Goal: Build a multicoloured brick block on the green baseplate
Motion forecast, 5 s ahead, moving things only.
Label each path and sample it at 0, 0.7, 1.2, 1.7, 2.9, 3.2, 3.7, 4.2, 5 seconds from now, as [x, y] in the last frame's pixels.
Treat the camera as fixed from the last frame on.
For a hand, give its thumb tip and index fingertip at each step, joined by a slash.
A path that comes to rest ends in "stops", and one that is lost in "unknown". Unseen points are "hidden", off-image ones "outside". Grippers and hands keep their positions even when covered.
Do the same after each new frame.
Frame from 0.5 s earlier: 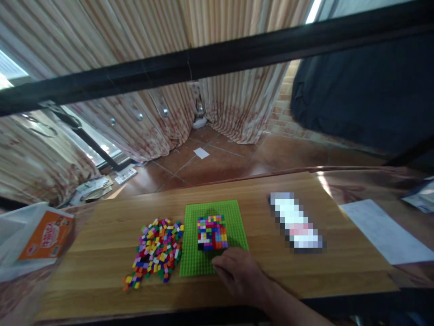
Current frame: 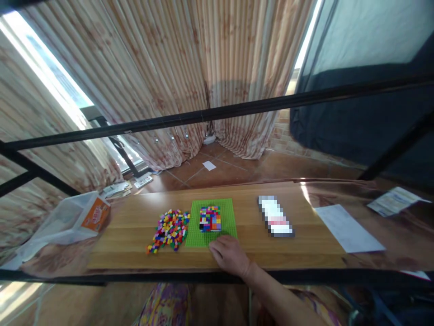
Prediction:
small purple brick: hidden hidden hidden hidden [175, 251] [177, 249] [220, 227] [219, 216] [218, 214]
right hand: [212, 248]/[213, 254] [264, 295]/[261, 287] [217, 282]/[217, 277] [178, 220]/[185, 210] [177, 255]/[181, 253] [177, 252]/[180, 252] [219, 224]/[225, 223] [218, 218]/[219, 217] [219, 218]/[219, 215]

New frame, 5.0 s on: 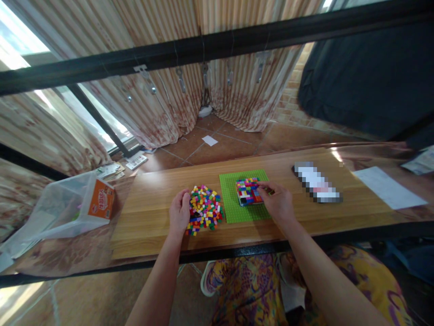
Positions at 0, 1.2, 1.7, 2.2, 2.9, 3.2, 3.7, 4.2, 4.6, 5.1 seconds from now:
small toy brick: hidden hidden hidden hidden hidden hidden hidden [213, 191] [241, 199] [263, 187]
right hand: [260, 188]/[256, 186] [256, 185]/[258, 184] [254, 186]/[257, 183] [252, 185]/[255, 181] [236, 193]/[237, 180] [238, 193]/[237, 183] [217, 194]/[213, 196] [217, 194]/[213, 196] [241, 202]/[240, 199] [264, 189]/[262, 189]

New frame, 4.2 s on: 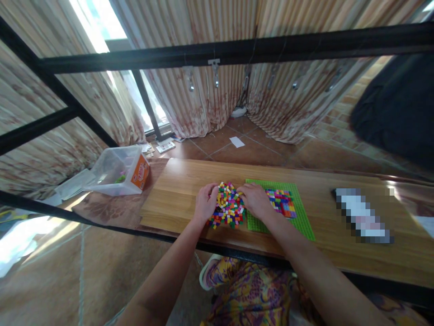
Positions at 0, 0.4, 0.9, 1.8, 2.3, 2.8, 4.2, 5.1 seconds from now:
small toy brick: [239, 190] [270, 205] [295, 200] [291, 198] hidden hidden hidden hidden
small blue brick: hidden hidden hidden hidden hidden [243, 199] [268, 214] [268, 237]
right hand: [242, 194]/[237, 195] [270, 208]/[268, 205] [297, 202]/[293, 202] [290, 199]/[292, 197] [290, 201]/[292, 200] [245, 205]/[238, 203] [267, 215]/[268, 212] [273, 244]/[263, 232]

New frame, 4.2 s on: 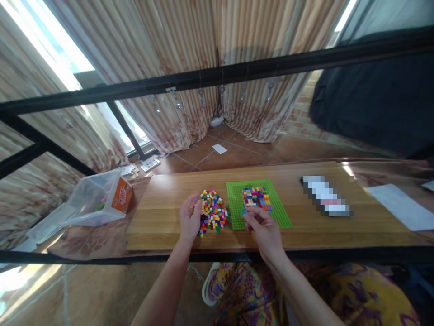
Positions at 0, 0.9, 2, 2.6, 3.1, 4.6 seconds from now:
small blue brick: [245, 213] [248, 234] [266, 196] [268, 195] [268, 195] [265, 199]
right hand: [243, 214]/[246, 211] [253, 240]/[243, 231] [266, 196]/[266, 197] [267, 196]/[266, 195] [267, 194]/[268, 194] [266, 200]/[263, 200]

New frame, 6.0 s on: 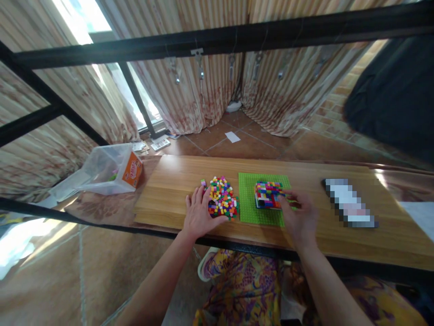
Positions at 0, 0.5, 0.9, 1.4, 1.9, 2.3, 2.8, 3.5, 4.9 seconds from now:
small dark green brick: hidden [228, 215] [229, 215] [245, 214] [273, 206] [239, 205] hidden hidden hidden
small red brick: hidden hidden hidden hidden hidden hidden [248, 202] [287, 196] [275, 193]
left hand: [226, 218]/[211, 188] [221, 209]/[209, 189] [218, 207]/[208, 189] [214, 204]/[208, 189] stops
right hand: [277, 196]/[278, 195] [232, 222]/[229, 219] [231, 218]/[227, 219] [248, 215]/[243, 214] [275, 206]/[272, 204] [242, 206]/[238, 204] [250, 203]/[247, 202] [288, 198]/[284, 196] [276, 194]/[277, 191]

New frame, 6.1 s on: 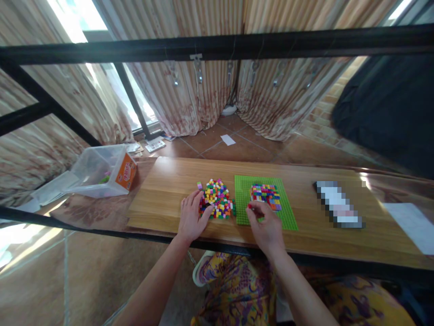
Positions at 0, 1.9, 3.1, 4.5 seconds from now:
small light-coloured brick: hidden hidden [233, 207] [281, 200]

